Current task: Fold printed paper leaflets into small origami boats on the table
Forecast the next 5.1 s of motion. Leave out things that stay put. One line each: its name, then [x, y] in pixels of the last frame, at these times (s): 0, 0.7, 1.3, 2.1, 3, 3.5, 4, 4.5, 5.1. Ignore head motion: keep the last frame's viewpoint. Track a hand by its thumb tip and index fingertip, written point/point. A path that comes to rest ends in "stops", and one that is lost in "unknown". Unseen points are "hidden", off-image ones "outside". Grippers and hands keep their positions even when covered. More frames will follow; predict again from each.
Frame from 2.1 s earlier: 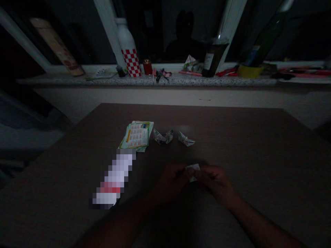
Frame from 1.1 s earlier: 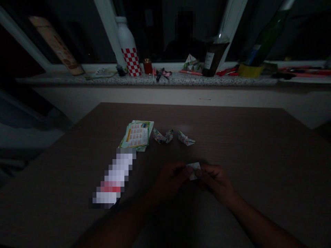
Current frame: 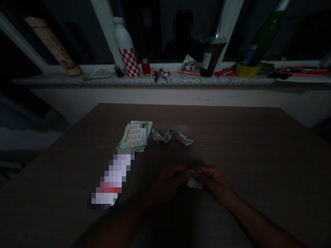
right hand: [193, 173]/[196, 186] [193, 171]/[198, 183] [194, 171]/[199, 185] [196, 167]/[198, 180] [196, 167]/[197, 178] [194, 169]/[197, 181] [195, 166]/[197, 178] [196, 163]/[196, 174] [198, 161]/[197, 171]

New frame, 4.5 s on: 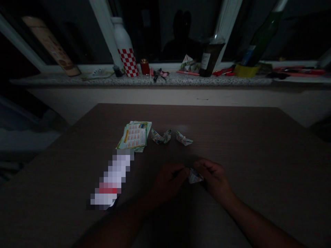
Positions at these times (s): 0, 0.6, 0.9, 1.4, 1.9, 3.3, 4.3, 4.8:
folded printed paper boat: [195, 176] [197, 176] [197, 176] [199, 176] [200, 175] [200, 184] stops
left hand: [189, 170]/[182, 183] [190, 173]/[182, 185] [190, 173]/[183, 186] [191, 176]/[182, 188] [196, 186]/[186, 194] [199, 181]/[186, 191] [199, 179]/[187, 190] [199, 178]/[187, 189]
right hand: [195, 163]/[196, 174] [197, 161]/[197, 171] [196, 161]/[196, 170] [199, 159]/[198, 168] [201, 156]/[199, 167] [195, 162]/[194, 170] stops

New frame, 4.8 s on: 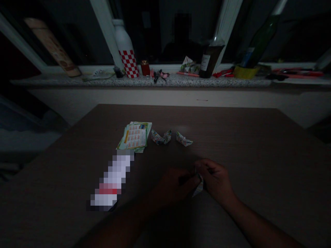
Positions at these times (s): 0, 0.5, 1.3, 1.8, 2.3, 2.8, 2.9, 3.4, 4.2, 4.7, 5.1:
folded printed paper boat: [199, 184] [199, 184] [199, 184] [199, 182] [199, 178] stops
left hand: [199, 179]/[188, 190] [198, 178]/[188, 191] [197, 178]/[189, 189] [199, 180]/[189, 190] [201, 185]/[192, 188] [200, 183]/[191, 188] [200, 182]/[191, 187] [201, 183]/[195, 182] [200, 182]/[195, 184] stops

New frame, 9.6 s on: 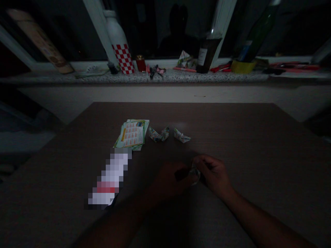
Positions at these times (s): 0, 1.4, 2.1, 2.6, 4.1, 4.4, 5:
folded printed paper boat: [195, 174] [188, 163] [190, 164] [191, 165] [194, 175] stops
left hand: [197, 177]/[190, 179] [189, 165]/[190, 160] [189, 166]/[190, 159] [188, 165]/[185, 165] [192, 171]/[184, 175] [191, 172]/[184, 176] [193, 176]/[181, 180]
right hand: [194, 159]/[193, 167] [199, 156]/[197, 162] [197, 160]/[197, 158] [197, 161]/[199, 162] [192, 165]/[196, 177] [193, 164]/[197, 177] [197, 162]/[206, 178]

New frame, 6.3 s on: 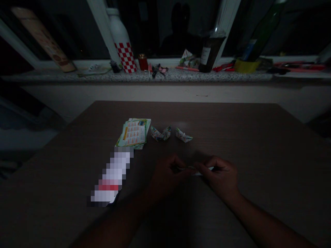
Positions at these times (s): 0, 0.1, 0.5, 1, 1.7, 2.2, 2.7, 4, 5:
folded printed paper boat: [196, 170] [196, 170] [197, 170] [195, 163] [195, 165] [196, 165] [197, 164] [192, 161] [191, 167]
left hand: [194, 170]/[184, 171] [195, 171]/[184, 171] [193, 172]/[185, 172] [190, 164]/[180, 168] [191, 165]/[185, 165] [192, 168]/[186, 161] [193, 168]/[185, 154] [189, 162]/[190, 165] [189, 167]/[189, 170]
right hand: [196, 162]/[205, 173] [196, 163]/[205, 173] [199, 159]/[207, 169] [193, 164]/[198, 171] [193, 165]/[196, 178] [195, 163]/[196, 177] [194, 165]/[197, 179] [194, 162]/[196, 171] [191, 168]/[192, 171]

